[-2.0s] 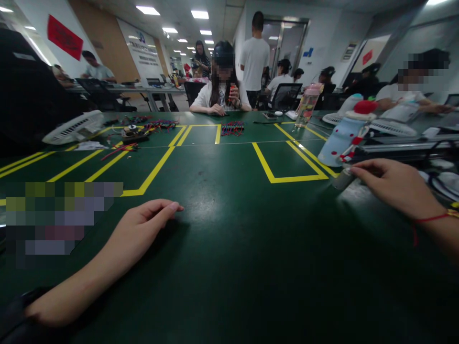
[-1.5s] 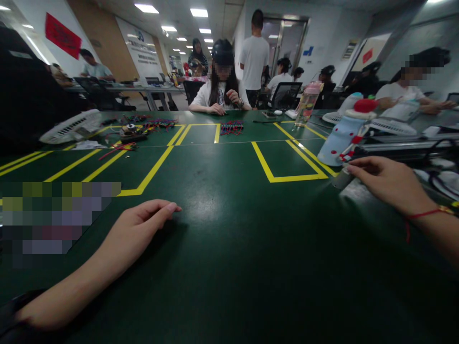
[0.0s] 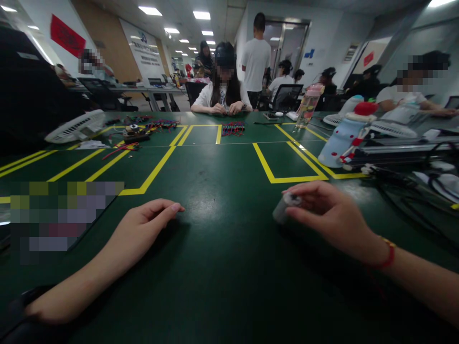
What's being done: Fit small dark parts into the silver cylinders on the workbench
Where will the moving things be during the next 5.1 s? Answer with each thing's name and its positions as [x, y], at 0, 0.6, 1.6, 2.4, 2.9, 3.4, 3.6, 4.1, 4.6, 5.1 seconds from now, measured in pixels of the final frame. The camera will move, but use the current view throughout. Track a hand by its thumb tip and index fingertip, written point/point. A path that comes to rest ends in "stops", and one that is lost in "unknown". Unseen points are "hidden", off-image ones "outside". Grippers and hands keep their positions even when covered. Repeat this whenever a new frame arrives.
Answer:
silver cylinder: [285, 207] [254, 231] [357, 177] [351, 182] [351, 182] [351, 182] [351, 182] [348, 180] [254, 230] [257, 229]
small dark ring-shaped part: [293, 197] [257, 224] [242, 237] [356, 169] [362, 169] [358, 170] [357, 171] [318, 193] [256, 228] [260, 221]
left hand: [181, 206]/[181, 211] [257, 223]/[261, 226] [175, 203]/[175, 207] [183, 209]/[181, 213] [181, 210]/[180, 215] [183, 211]/[182, 217] [182, 210]/[181, 217] [182, 211]/[181, 216] [195, 216]/[195, 217] [255, 217]/[259, 219]
right hand: [291, 212]/[290, 193] [252, 252]/[249, 216] [340, 181]/[358, 161] [355, 168]/[360, 169] [362, 168]/[369, 170] [358, 170]/[366, 173] [355, 173]/[359, 171] [342, 181]/[354, 171] [258, 248]/[250, 223] [258, 245]/[253, 216]

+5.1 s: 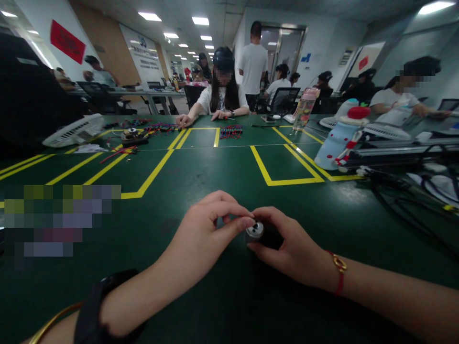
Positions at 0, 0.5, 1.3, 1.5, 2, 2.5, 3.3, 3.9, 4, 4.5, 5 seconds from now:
silver cylinder: [254, 232] [270, 212] [352, 183] [352, 183] [352, 183] [352, 183] [352, 183] [350, 179] [330, 183] [249, 232] [251, 235]
small dark ring-shaped part: [255, 224] [237, 239] hidden hidden hidden hidden hidden hidden hidden [251, 228] [251, 226]
left hand: [251, 220]/[254, 222] [233, 235]/[238, 225] [179, 206]/[180, 210] [179, 207]/[181, 211] [182, 208]/[182, 212] [181, 208]/[182, 213] [181, 209]/[182, 213] [182, 209]/[183, 213] [183, 208]/[183, 213] [199, 217]/[201, 217] [243, 221]/[247, 221]
right hand: [254, 248]/[249, 219] [269, 219]/[269, 197] [239, 260]/[224, 235] [247, 234]/[240, 240] [354, 171]/[349, 167] [358, 171]/[355, 166] [357, 173]/[362, 167] [341, 183]/[353, 170] [324, 190]/[332, 172] [252, 253]/[246, 218] [252, 252]/[246, 223]

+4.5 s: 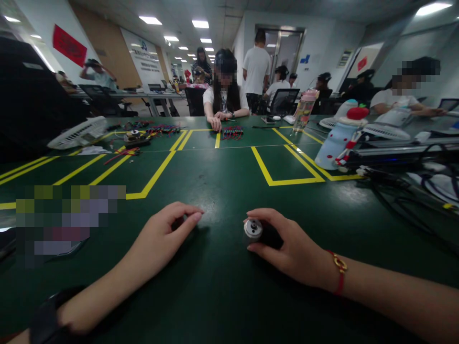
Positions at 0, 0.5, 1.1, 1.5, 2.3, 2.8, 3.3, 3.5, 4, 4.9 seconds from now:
silver cylinder: [252, 230] [254, 232] [259, 228] [348, 181] [353, 182] [353, 182] [353, 182] [353, 182] [353, 182] [254, 222]
small dark ring-shaped part: [254, 226] [253, 225] [241, 242] [241, 245] [320, 195] [357, 171] [358, 170] [358, 172] [359, 171] [257, 214]
left hand: [203, 216]/[204, 216] [246, 219]/[250, 219] [241, 241]/[245, 230] [178, 206]/[181, 209] [183, 207]/[184, 215] [184, 208]/[185, 215] stops
right hand: [255, 250]/[249, 216] [255, 250]/[249, 221] [259, 244]/[253, 217] [340, 182]/[346, 169] [268, 217]/[263, 215] [357, 169]/[357, 173] [359, 170]/[361, 173] [359, 169]/[362, 172] [360, 172]/[364, 172] [260, 234]/[258, 213]

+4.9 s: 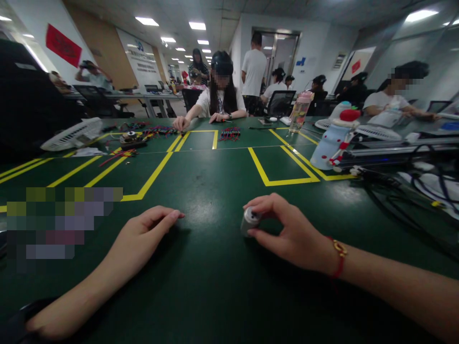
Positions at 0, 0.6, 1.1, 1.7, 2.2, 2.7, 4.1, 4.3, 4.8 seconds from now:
silver cylinder: [250, 222] [243, 229] [254, 219] [337, 185] [337, 185] [337, 185] [310, 186] [250, 226] [244, 230]
small dark ring-shaped part: [253, 214] [244, 221] [241, 230] [237, 238] [302, 200] [350, 171] hidden hidden [247, 224]
left hand: [181, 213]/[182, 218] [241, 219]/[245, 220] [236, 236]/[240, 228] [177, 204]/[178, 206] [180, 207]/[180, 210] [181, 209]/[182, 212] [183, 211]/[183, 214] [182, 211]/[183, 214] [242, 226]/[247, 223]
right hand: [256, 233]/[254, 213] [245, 247]/[244, 212] [255, 229]/[252, 206] [314, 192]/[321, 174] [295, 186]/[292, 184] [349, 172]/[352, 174] [307, 195]/[313, 177] [258, 238]/[254, 216] [243, 250]/[245, 214]

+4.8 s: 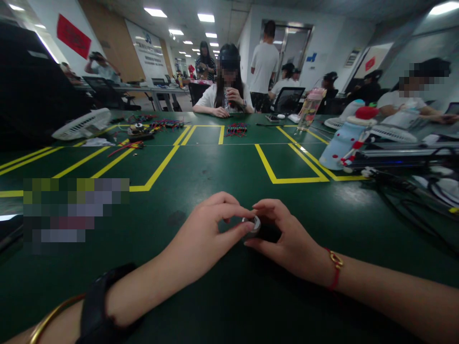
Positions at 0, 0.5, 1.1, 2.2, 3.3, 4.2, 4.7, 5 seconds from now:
silver cylinder: [252, 226] [255, 225] [354, 184] [351, 184] [322, 189] [258, 228] [258, 230] [306, 189]
small dark ring-shaped part: [254, 220] [245, 235] [244, 235] [361, 173] hidden [261, 220] [247, 239] [243, 238]
left hand: [251, 222]/[255, 219] [244, 234]/[246, 235] [182, 200]/[183, 201] [189, 206]/[189, 208] [191, 207]/[190, 210] [265, 223]/[265, 223] [243, 241]/[246, 240] [219, 221]/[223, 214]
right hand: [250, 246]/[253, 210] [255, 240]/[251, 213] [342, 185]/[353, 173] [365, 177]/[365, 175] [323, 194]/[331, 180] [258, 245]/[260, 214] [258, 245]/[253, 220] [302, 195]/[305, 179]

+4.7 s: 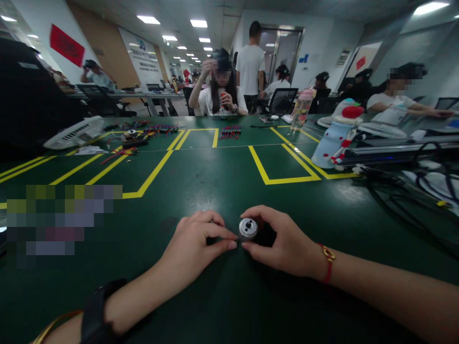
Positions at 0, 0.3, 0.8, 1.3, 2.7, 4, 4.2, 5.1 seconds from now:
silver cylinder: [248, 231] [295, 188] hidden hidden [343, 182] [244, 230] [244, 231] [291, 191]
small dark ring-shaped part: [238, 241] [234, 240] [234, 240] hidden [351, 170] [245, 227] [245, 226] [234, 239]
left hand: [234, 243]/[238, 242] [209, 225]/[214, 217] [173, 207]/[176, 209] [176, 211]/[178, 215] [176, 216]/[179, 219] [180, 216]/[182, 220] [218, 222]/[222, 216] [201, 221]/[203, 211]
right hand: [248, 247]/[242, 222] [291, 195]/[294, 179] [303, 197]/[306, 177] [301, 189]/[298, 185] [352, 174]/[354, 172] [246, 249]/[242, 228] [246, 250]/[245, 216] [288, 198]/[290, 180]

